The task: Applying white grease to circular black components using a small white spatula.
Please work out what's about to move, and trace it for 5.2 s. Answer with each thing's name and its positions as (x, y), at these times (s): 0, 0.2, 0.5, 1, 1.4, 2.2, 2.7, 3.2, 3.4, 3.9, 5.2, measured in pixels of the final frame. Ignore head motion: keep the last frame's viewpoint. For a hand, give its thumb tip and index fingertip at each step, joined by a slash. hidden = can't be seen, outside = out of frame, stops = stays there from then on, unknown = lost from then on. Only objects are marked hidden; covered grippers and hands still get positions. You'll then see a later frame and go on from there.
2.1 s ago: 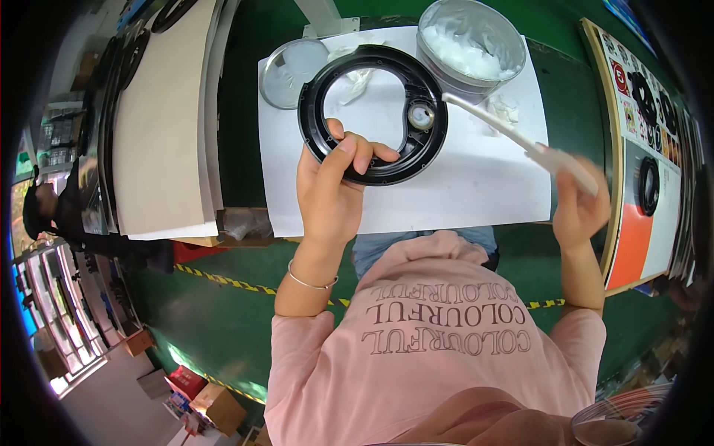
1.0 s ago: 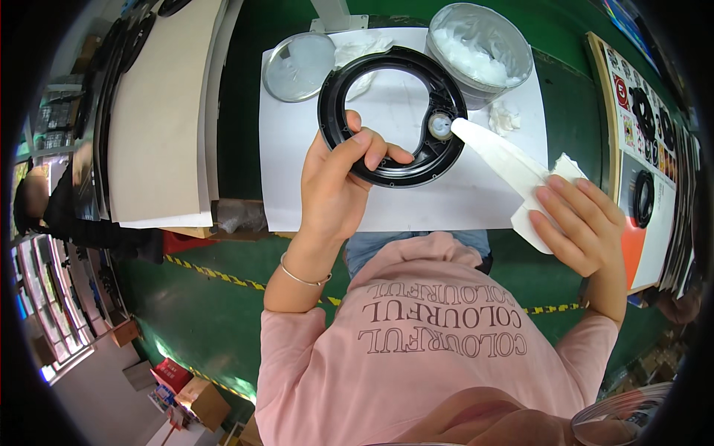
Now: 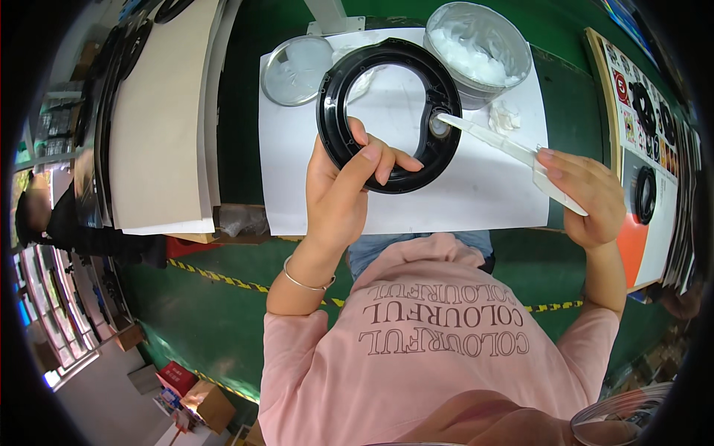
black plastic ring: (388, 115) (387, 113) (393, 110) (371, 113) (375, 110) (390, 124) (403, 119) (389, 113) (391, 113) (388, 108) (384, 112)
white plastic spatula: (517, 155) (515, 156) (520, 147) (549, 144) (565, 157) (527, 148) (531, 140) (510, 158) (506, 171) (520, 158) (506, 141)
left hand: (372, 148)/(366, 137) (381, 155)/(372, 145) (384, 154)/(376, 146) (352, 146)/(345, 137) (370, 154)/(361, 147) (395, 182)/(386, 180) (407, 173)/(399, 171) (395, 164)/(385, 158) (390, 163)/(383, 158) (381, 157)/(372, 151) (377, 156)/(367, 150)
right hand: (567, 184)/(554, 171) (566, 183)/(551, 167) (556, 161)/(553, 145) (577, 178)/(569, 164) (606, 166)/(600, 146) (568, 153)/(565, 134) (565, 149)/(569, 129) (551, 182)/(550, 170) (548, 197)/(546, 185) (563, 189)/(560, 176) (547, 139)/(535, 123)

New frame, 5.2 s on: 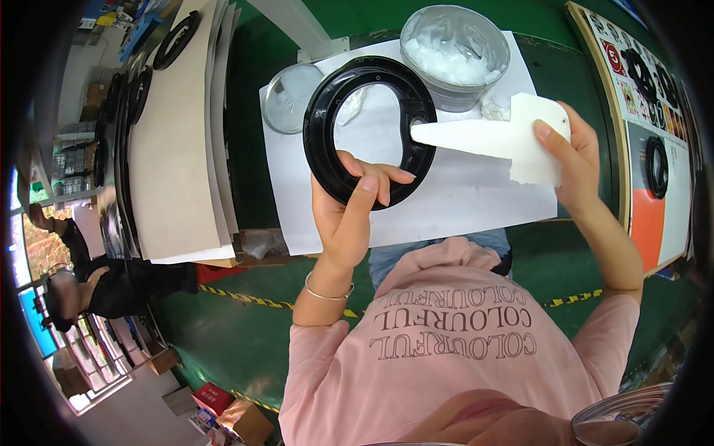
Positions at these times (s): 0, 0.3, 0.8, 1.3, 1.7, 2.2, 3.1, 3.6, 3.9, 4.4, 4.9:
black plastic ring: (370, 132) (370, 126) (371, 130) (370, 127) (372, 129) (373, 129) (379, 127) (380, 127) (381, 127) (381, 126) (387, 130)
white plastic spatula: (498, 138) (498, 135) (531, 86) (570, 124) (516, 154) (503, 168) (500, 167) (503, 167) (506, 170) (507, 166) (512, 158)
left hand: (370, 174)/(360, 170) (362, 167)/(353, 161) (333, 161)/(334, 149) (344, 160)/(342, 151) (359, 170)/(352, 161) (361, 168)/(353, 158) (368, 165)/(360, 156) unknown
right hand: (538, 129)/(525, 115) (538, 138)/(522, 123) (571, 122)/(557, 105) (614, 142)/(609, 119) (570, 186)/(557, 165) (541, 210)/(539, 191) (542, 209)/(537, 193) (543, 203)/(540, 187) (549, 207)/(545, 191) (554, 199)/(542, 177) (555, 178)/(545, 160)

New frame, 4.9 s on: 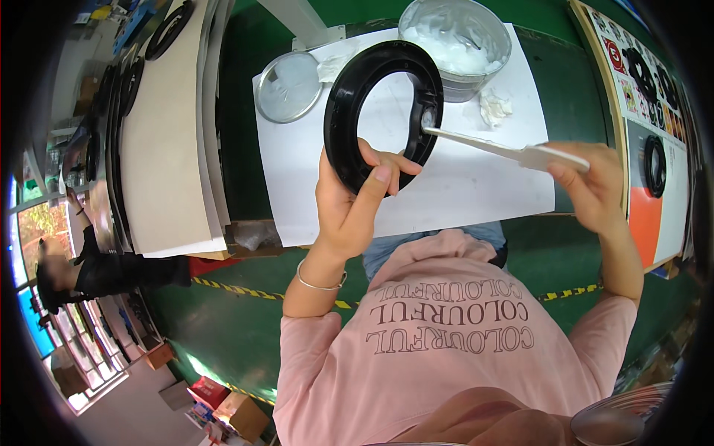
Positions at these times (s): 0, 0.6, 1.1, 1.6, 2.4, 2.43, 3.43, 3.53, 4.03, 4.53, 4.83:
black plastic ring: (383, 118) (377, 108) (376, 116) (376, 115) (379, 115) (379, 115) (381, 110) (382, 114) (438, 129) (615, 130) (648, 119)
white plastic spatula: (511, 151) (494, 135) (506, 149) (516, 153) (527, 147) (522, 147) (521, 160) (540, 134) (564, 24) (525, 11) (528, 15)
left hand: (382, 165)/(376, 158) (363, 145)/(357, 136) (339, 139)/(341, 127) (349, 139)/(347, 126) (355, 145)/(350, 134) (355, 144)/(351, 134) (358, 142)/(355, 129) (356, 145)/(354, 132) (357, 141)/(369, 123) (583, 130)/(579, 116) (644, 122)/(639, 110)
right hand: (554, 171)/(544, 153) (532, 139)/(515, 130) (543, 185)/(539, 165) (553, 197)/(548, 179) (562, 190)/(560, 168) (560, 191)/(558, 170) (562, 195)/(558, 176) (573, 177)/(573, 153) (579, 44)/(577, 35) (540, 57)/(542, 37) (545, 52)/(548, 34)

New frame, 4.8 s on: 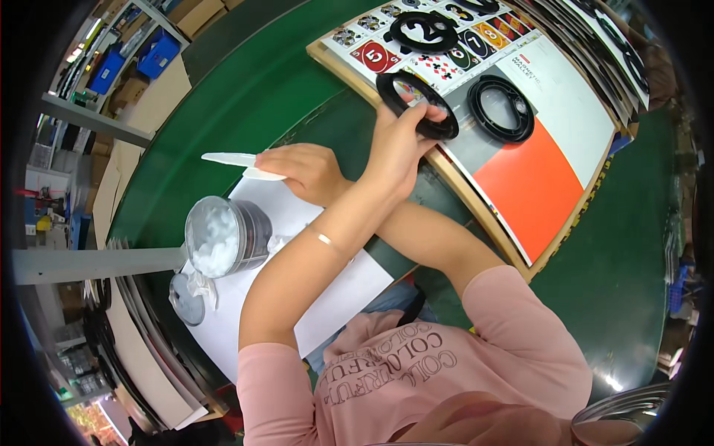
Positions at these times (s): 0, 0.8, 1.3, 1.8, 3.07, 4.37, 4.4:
black plastic ring: (416, 106) (437, 99) stops
white plastic spatula: (244, 163) (244, 159) (297, 106) (296, 103) (234, 149) (262, 276) (253, 284)
black plastic ring: (107, 325) (107, 325) (107, 325) (111, 312) (176, 367) (202, 343) (204, 344)
left hand: (423, 108)/(413, 100) (427, 141)/(379, 92) (203, 359)/(185, 336) (113, 325)/(116, 329) (188, 393)/(176, 376) (210, 360)/(206, 340) (209, 359)/(205, 340)
right hand: (287, 165)/(266, 161) (284, 162)/(268, 160) (325, 117)/(324, 106) (329, 124)/(323, 103) (241, 133)/(240, 108) (270, 268)/(253, 259) (279, 288)/(261, 291)

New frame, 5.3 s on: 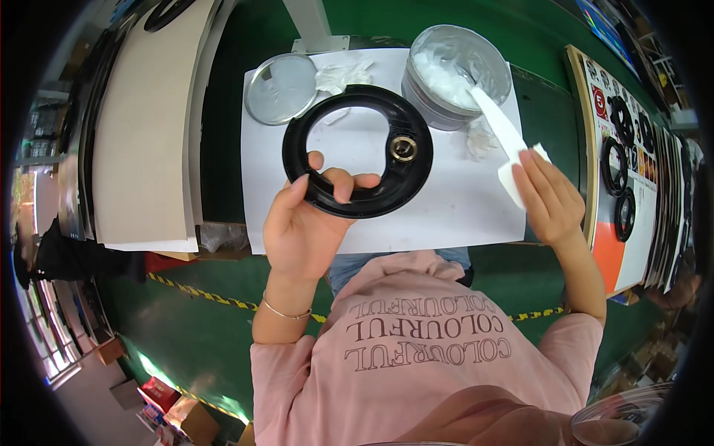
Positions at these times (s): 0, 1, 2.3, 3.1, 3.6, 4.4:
white plastic spatula: (508, 139) (533, 118) (563, 115) (546, 93) (555, 99) (496, 203)
black plastic ring: (357, 152) (351, 156) (355, 169) (368, 163) (328, 165) (347, 180)
left hand: (300, 181)/(316, 160) (311, 206)/(315, 169) (330, 214)/(331, 184) (329, 206)/(333, 179) (325, 190)/(331, 165) (330, 185)/(338, 157)
right hand: (533, 178)/(527, 165) (564, 157)/(554, 140) (586, 146)/(581, 117) (569, 70)/(574, 52) (596, 120)/(595, 95) (542, 228)/(537, 230)

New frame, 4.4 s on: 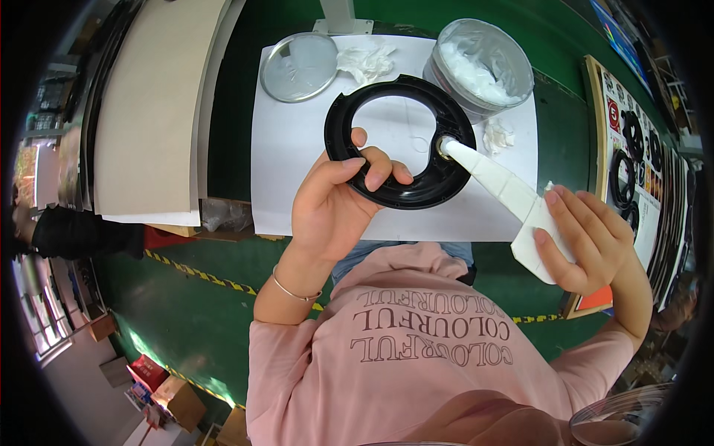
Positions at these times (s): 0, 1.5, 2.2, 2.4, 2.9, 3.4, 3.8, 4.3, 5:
white plastic spatula: (515, 198) (535, 180) (507, 167) (521, 159) (508, 184) (494, 188) (554, 137) (570, 178) (533, 180)
black plastic ring: (400, 142) (393, 137) (393, 132) (389, 134) (388, 135) (391, 131) (390, 130) (382, 126) (391, 130)
left hand: (349, 162)/(362, 134) (360, 184)/(365, 146) (400, 203)/(392, 174) (379, 193)/(375, 158) (359, 187)/(362, 148) (365, 182)/(365, 144) (365, 184)/(365, 147) (360, 182)/(359, 146) (381, 191)/(372, 185)
right hand: (557, 228)/(554, 229) (574, 207)/(576, 192) (551, 167)/(539, 151) (561, 163)/(549, 148) (547, 214)/(544, 202) (528, 232)/(530, 218) (572, 181)/(578, 161) (579, 210)/(580, 192) (571, 198)/(571, 178)

